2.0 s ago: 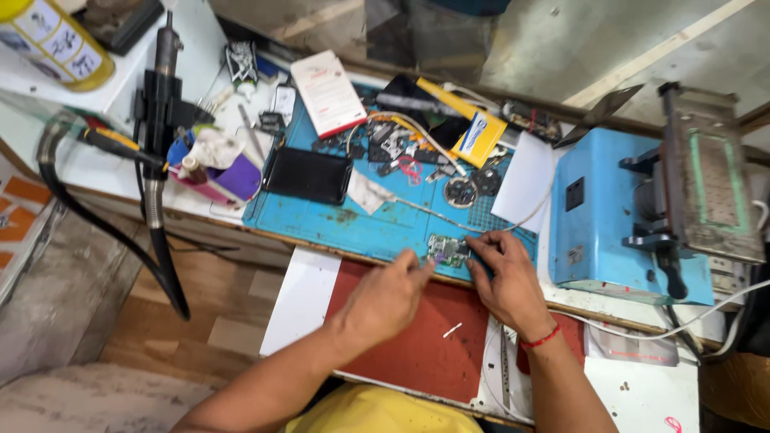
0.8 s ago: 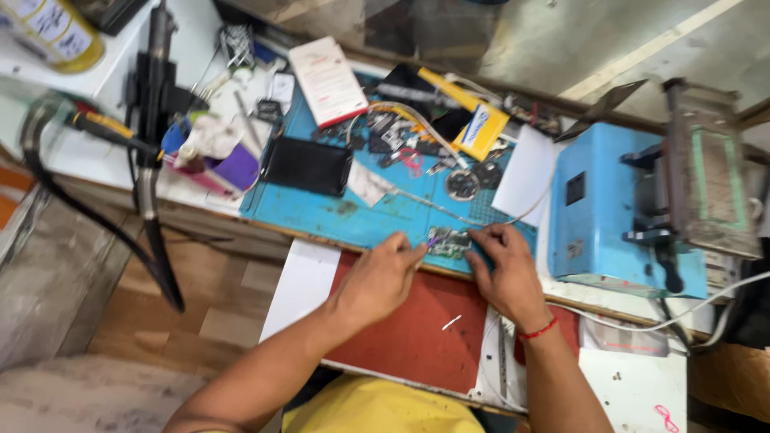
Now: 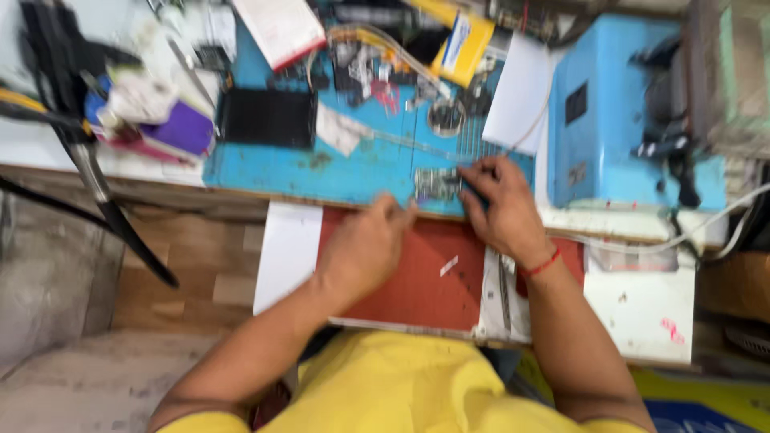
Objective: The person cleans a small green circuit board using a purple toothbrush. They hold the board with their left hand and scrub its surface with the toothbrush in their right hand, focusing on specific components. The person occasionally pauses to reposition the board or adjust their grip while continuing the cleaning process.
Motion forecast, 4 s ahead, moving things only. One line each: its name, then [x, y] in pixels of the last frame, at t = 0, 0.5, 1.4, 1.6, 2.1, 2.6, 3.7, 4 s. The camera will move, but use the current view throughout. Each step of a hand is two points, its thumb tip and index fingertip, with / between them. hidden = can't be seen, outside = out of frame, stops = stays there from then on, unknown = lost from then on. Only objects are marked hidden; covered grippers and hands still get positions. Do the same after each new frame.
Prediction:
purple toothbrush: [417, 204] [410, 184] [415, 189] [433, 209] [430, 208] [422, 195] [420, 199] [414, 189]

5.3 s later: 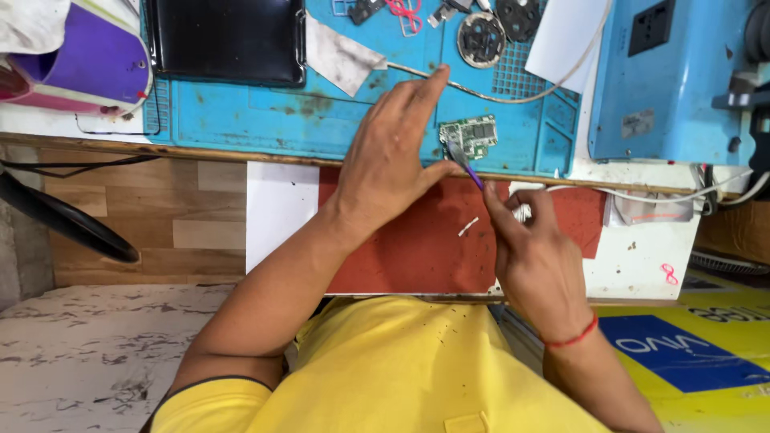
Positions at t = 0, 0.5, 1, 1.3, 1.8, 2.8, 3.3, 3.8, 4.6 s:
small green circuit board: [468, 136] [465, 124] [480, 131] [475, 134] [473, 125] [484, 128] [476, 134] [479, 131] [481, 137]
purple toothbrush: [474, 177] [473, 140] [480, 161] [502, 146] [509, 135] [478, 163] [475, 164] [503, 147] [490, 182]
left hand: [459, 165]/[446, 48] [456, 167]/[455, 95] [466, 167]/[466, 104] [462, 165]/[456, 101] [462, 169]/[454, 103] [470, 164]/[464, 102] [463, 167]/[457, 99] stops
right hand: [496, 201]/[477, 157] [498, 209]/[486, 171] [509, 206]/[500, 166] [519, 187]/[505, 145] [523, 205]/[508, 167] [510, 205]/[496, 166] [517, 195]/[502, 161] [513, 194]/[506, 156] [516, 205]/[497, 168]

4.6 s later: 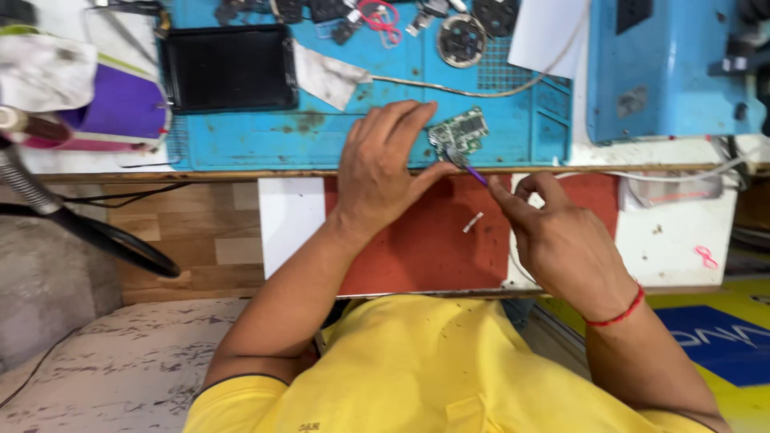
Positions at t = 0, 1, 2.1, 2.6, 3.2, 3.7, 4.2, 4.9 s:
purple toothbrush: [476, 176] [483, 155] [494, 122] [494, 127] [477, 151] [476, 150] [482, 127] [483, 122]
left hand: [449, 168]/[427, 103] [450, 162]/[434, 110] [450, 161]/[434, 113] [447, 168]/[433, 121] [452, 160]/[433, 107] [447, 164]/[431, 116] [443, 165]/[426, 115] [454, 155]/[435, 104]
right hand: [507, 196]/[481, 161] [499, 191]/[489, 157] [522, 194]/[506, 153] [513, 201]/[496, 166] [503, 180]/[486, 143] [493, 184]/[484, 149] [492, 185]/[484, 144] [496, 173]/[484, 137]

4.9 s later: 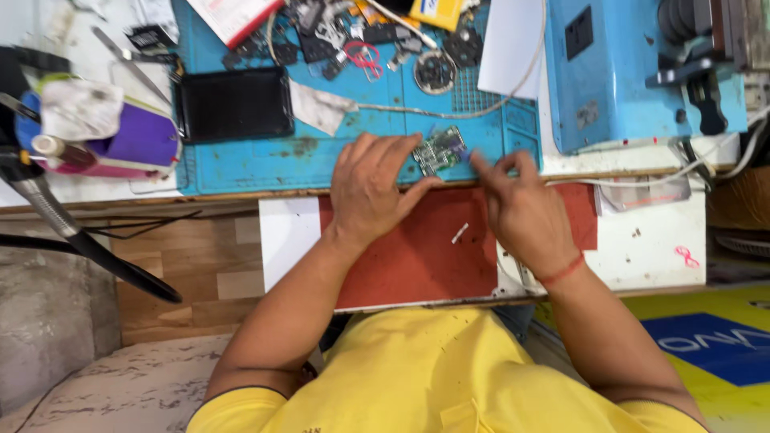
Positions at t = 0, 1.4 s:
right hand: [479, 198]/[465, 167] [497, 212]/[476, 176]

